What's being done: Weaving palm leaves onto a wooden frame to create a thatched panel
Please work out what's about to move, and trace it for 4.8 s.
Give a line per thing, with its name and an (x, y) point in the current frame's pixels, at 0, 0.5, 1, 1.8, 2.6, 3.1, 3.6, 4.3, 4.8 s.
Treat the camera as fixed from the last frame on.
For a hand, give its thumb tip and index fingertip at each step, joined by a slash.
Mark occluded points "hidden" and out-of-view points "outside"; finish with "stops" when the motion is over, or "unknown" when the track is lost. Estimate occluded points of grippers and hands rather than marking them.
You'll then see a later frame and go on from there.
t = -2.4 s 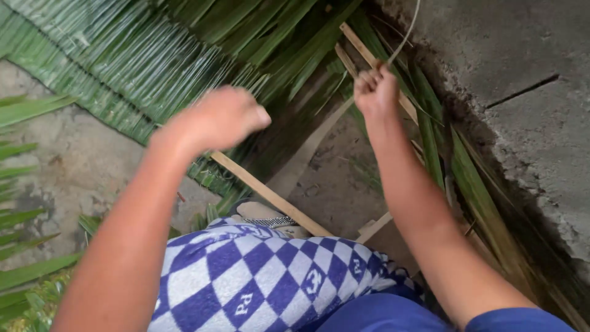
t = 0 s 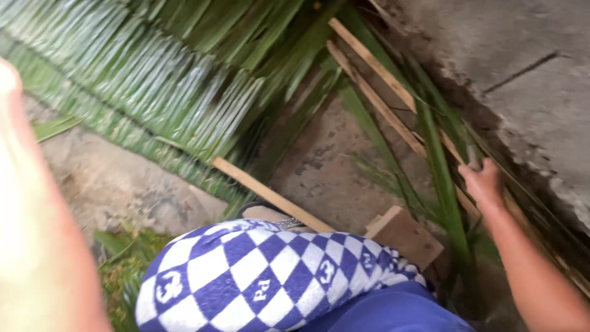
machete: (473, 155) (208, 82) (234, 27) (267, 22) (305, 29) (242, 58) (316, 56) (468, 191) (469, 254)
long pale binding strip: hidden (170, 79) (206, 109) (171, 47) (205, 114) (239, 99) (164, 163) (303, 157) (356, 216)
right hand: (464, 168)/(473, 173) (204, 130)/(195, 135) outside (305, 66)/(318, 58) (314, 92)/(306, 94) (257, 44)/(239, 72) (325, 6)/(332, 29) (461, 145)/(460, 156) (456, 259)/(456, 260)

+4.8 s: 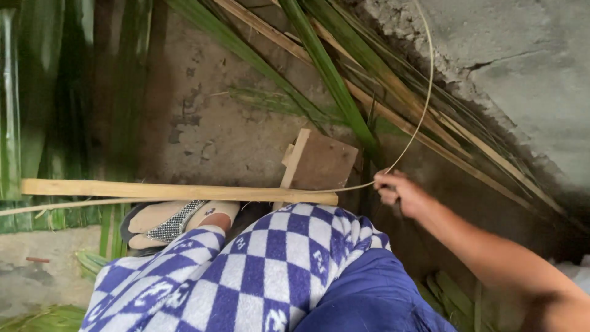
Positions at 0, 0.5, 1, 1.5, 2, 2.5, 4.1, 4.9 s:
machete: (385, 166) (347, 136) (15, 123) outside outside outside hidden hidden
long pale binding strip: (267, 195) (240, 195) hidden hidden hidden hidden hidden hidden
short thin strip offcut: hidden hidden (100, 182) (16, 36) outside outside outside outside
right hand: (378, 177)/(378, 177) (349, 176)/(349, 180) (64, 136)/(87, 154) outside outside outside (195, 103)/(187, 83) (394, 34)/(400, 27)

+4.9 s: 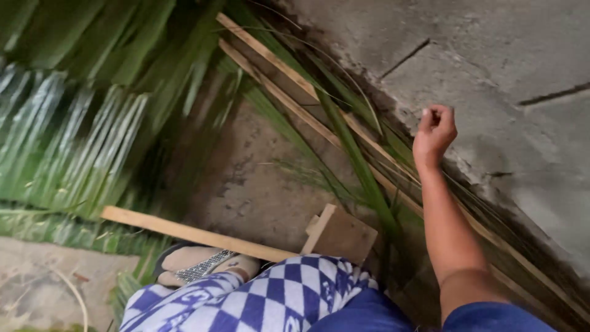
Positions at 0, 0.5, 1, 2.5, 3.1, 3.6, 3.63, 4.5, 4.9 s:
machete: hidden hidden (160, 202) (94, 244) (139, 224) (114, 109) (114, 112) (99, 204) (90, 252)
right hand: (419, 114)/(424, 110) (356, 132)/(356, 120) (216, 206)/(219, 195) (156, 218)/(161, 200) (198, 199)/(195, 191) (190, 143)/(194, 136) (207, 114)/(213, 111) (272, 131)/(280, 127) (152, 224)/(154, 210)

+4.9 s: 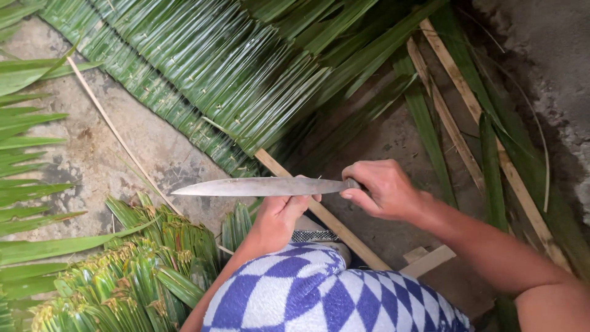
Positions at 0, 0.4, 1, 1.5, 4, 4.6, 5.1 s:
machete: (281, 186) (296, 165) (297, 153) (279, 186) hidden hidden hidden
long pale binding strip: (134, 159) (126, 161) (139, 163) (135, 165) (141, 115) (299, 73) (233, 93)
left hand: (307, 185)/(322, 197) (306, 187)/(320, 189) (309, 194)/(324, 203) (310, 200)/(321, 192) (168, 134)/(182, 150) (149, 147)/(152, 144) (215, 142)/(222, 143)
right hand: (345, 192)/(342, 178) (370, 178)/(368, 167) (365, 164)/(367, 151) (349, 182)/(346, 168) (260, 85)/(197, 9) (253, 99)/(248, 94) (200, 133)/(206, 124)

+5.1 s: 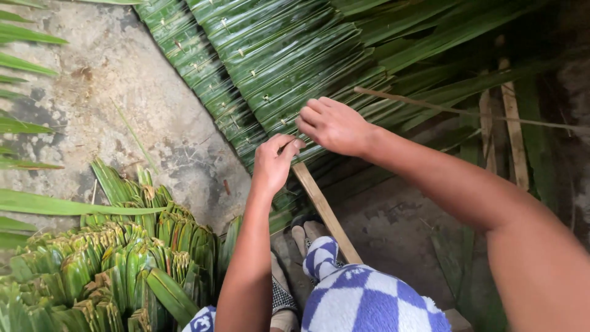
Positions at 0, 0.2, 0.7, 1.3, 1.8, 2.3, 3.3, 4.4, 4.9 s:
green palm leaf with orange spots: hidden hidden hidden hidden (277, 296) (321, 193) (311, 190) (299, 194) (309, 189)
left hand: (299, 144)/(304, 148) (280, 140)/(280, 134) (167, 316)/(162, 320) outside outside/(254, 307) (305, 205)/(290, 199) (303, 200)/(295, 191) (302, 218)/(287, 200) (309, 184)/(302, 185)
right hand: (299, 131)/(301, 122) (309, 128)/(314, 128) (275, 180)/(246, 160) outside (371, 205)/(371, 201) (381, 154)/(384, 160) (323, 179)/(326, 179) (318, 176)/(321, 176) (325, 177)/(329, 182)

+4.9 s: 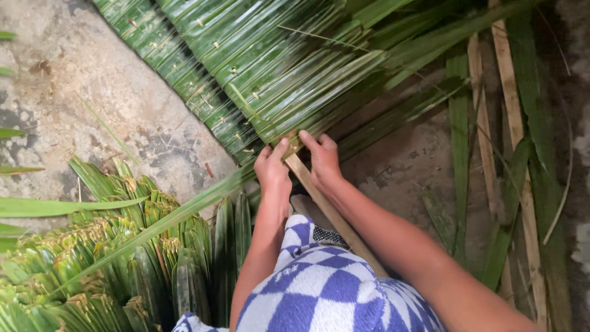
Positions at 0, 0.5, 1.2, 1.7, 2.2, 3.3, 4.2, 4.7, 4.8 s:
green palm leaf with orange spots: (288, 145) (316, 128) (298, 137) (292, 137) (288, 136) (294, 131) (291, 133) (286, 143) (286, 144)
left hand: (285, 139)/(280, 142) (286, 138)/(279, 136) (283, 147)/(271, 147) (276, 151)/(271, 152) (263, 137)/(265, 144) (276, 123)/(272, 124) (274, 119)/(271, 119) (272, 124)/(271, 124) (273, 123)/(273, 124)
right hand: (301, 132)/(307, 137) (386, 98)/(373, 103) (304, 131)/(309, 141) (297, 130)/(298, 137) (292, 129)/(294, 136) (306, 99)/(318, 110) (288, 101)/(302, 108) (272, 125)/(264, 116) (242, 119)/(231, 113)

